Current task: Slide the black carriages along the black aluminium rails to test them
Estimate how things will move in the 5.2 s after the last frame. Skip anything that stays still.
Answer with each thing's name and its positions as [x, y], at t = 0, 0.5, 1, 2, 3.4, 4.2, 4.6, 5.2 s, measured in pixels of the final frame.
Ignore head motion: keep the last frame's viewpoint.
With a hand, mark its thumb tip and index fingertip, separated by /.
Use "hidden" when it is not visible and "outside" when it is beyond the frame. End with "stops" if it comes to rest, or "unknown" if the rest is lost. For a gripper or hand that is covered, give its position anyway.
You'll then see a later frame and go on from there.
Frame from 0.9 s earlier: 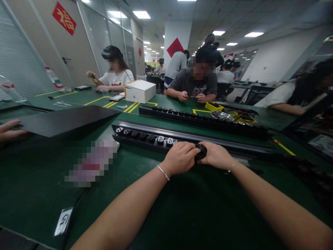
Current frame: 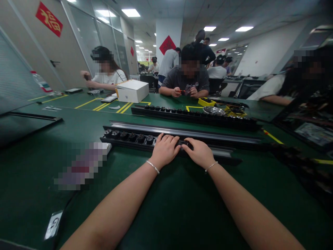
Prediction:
short black aluminium rail with carriages: [168, 147] [166, 146] [165, 146] [168, 146] [164, 145] [162, 145] stops
black wheeled carriage: [188, 145] [191, 145] [196, 145] [202, 146] [206, 145] [206, 144] [212, 144] [216, 145]
left hand: [180, 146]/[180, 138] [180, 146]/[180, 138] [180, 146]/[180, 139] [178, 146]/[177, 140] [179, 144]/[178, 139] [193, 160]/[197, 147] [190, 159]/[196, 149] [189, 159]/[195, 149]
right hand: [183, 145]/[184, 141] [188, 144]/[187, 142] [192, 145]/[191, 143] [198, 146]/[199, 143] [204, 145]/[204, 141] [204, 144]/[206, 138] [209, 145]/[211, 141] [215, 146]/[215, 142]

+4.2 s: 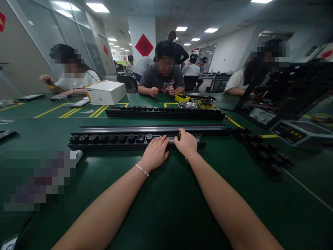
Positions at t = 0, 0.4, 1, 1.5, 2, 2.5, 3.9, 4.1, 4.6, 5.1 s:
black wheeled carriage: [179, 136] [184, 136] [188, 136] [191, 136] [194, 136] [197, 135] [206, 135] [208, 135] [227, 136] [297, 168]
right hand: [177, 137]/[179, 131] [182, 136]/[183, 133] [187, 136]/[187, 133] [188, 137]/[193, 133] [190, 137]/[194, 133] [193, 137]/[197, 131] [201, 136]/[204, 133] [203, 136]/[206, 134] [220, 136]/[223, 133] [290, 166]/[297, 164]

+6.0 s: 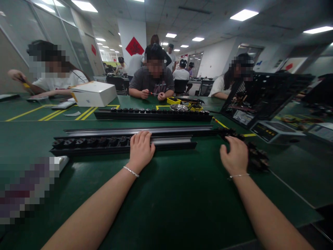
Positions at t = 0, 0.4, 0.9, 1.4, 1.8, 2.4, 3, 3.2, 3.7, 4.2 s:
black wheeled carriage: [144, 140] [145, 140] [148, 140] [149, 140] [150, 139] [156, 139] [157, 139] [157, 139] [160, 139] [161, 139]
left hand: [152, 143]/[152, 134] [150, 143]/[142, 133] [151, 144]/[148, 133] [153, 145]/[145, 136] [154, 146]/[148, 135] [157, 149]/[153, 144] [155, 150]/[154, 145] [155, 151]/[155, 144] [156, 150]/[157, 143] [157, 151]/[159, 143]
right hand: [223, 145]/[225, 136] [182, 142]/[182, 135] [182, 143]/[181, 138] [182, 143]/[181, 139] [182, 143]/[181, 140] [182, 143]/[180, 140] [182, 143]/[181, 141] [182, 143]/[180, 141] [177, 146]/[176, 140] [169, 150]/[165, 143]

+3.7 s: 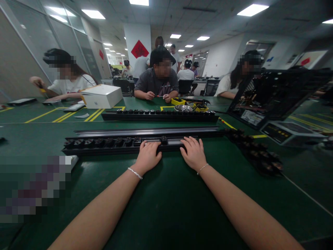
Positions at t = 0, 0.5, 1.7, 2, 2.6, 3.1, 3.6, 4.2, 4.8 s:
black wheeled carriage: [164, 140] [166, 140] [168, 140] [169, 140] [173, 139] [174, 139] [176, 139] [179, 140] [185, 139]
right hand: [182, 148]/[181, 141] [173, 151]/[169, 144] [177, 151]/[171, 144] [178, 151]/[172, 144] [181, 150]/[175, 144] [182, 150]/[176, 143] [184, 149]/[178, 143] [181, 148]/[177, 138] [180, 146]/[179, 141]

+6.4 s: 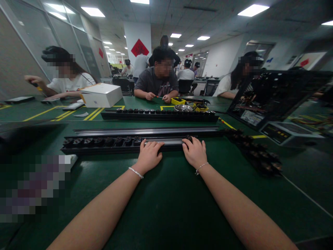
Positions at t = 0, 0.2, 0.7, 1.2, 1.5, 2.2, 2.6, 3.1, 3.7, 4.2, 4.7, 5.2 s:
black wheeled carriage: [189, 139] [190, 139] [195, 138] [196, 138] [197, 138] [199, 138] [202, 138] [203, 138] [237, 135] [301, 163] hidden hidden
left hand: [160, 152]/[164, 144] [160, 153]/[165, 144] [160, 152]/[164, 144] [160, 152]/[164, 144] [160, 153]/[164, 144] [160, 153]/[164, 144] [160, 153]/[164, 144] [160, 152]/[164, 144] [160, 153]/[164, 144] [160, 153]/[164, 143] [149, 143]/[145, 133] [151, 143]/[148, 136]
right hand: [184, 144]/[183, 141] [185, 144]/[183, 141] [190, 142]/[188, 140] [192, 142]/[189, 140] [192, 142]/[189, 140] [195, 141]/[192, 140] [197, 141]/[195, 140] [199, 141]/[196, 139] [230, 137]/[228, 135] [289, 156]/[303, 157] unknown

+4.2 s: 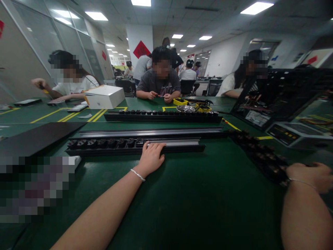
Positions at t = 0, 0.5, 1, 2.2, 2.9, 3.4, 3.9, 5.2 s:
black wheeled carriage: [140, 142] hidden hidden [152, 142] [154, 142] [155, 142] [157, 142] [161, 142]
left hand: [163, 154]/[166, 144] [152, 144]/[148, 134] [153, 144]/[150, 137] [157, 146]/[152, 137] [150, 147]/[152, 140] [157, 146]/[151, 145] [158, 146]/[153, 147] [160, 147]/[157, 143]

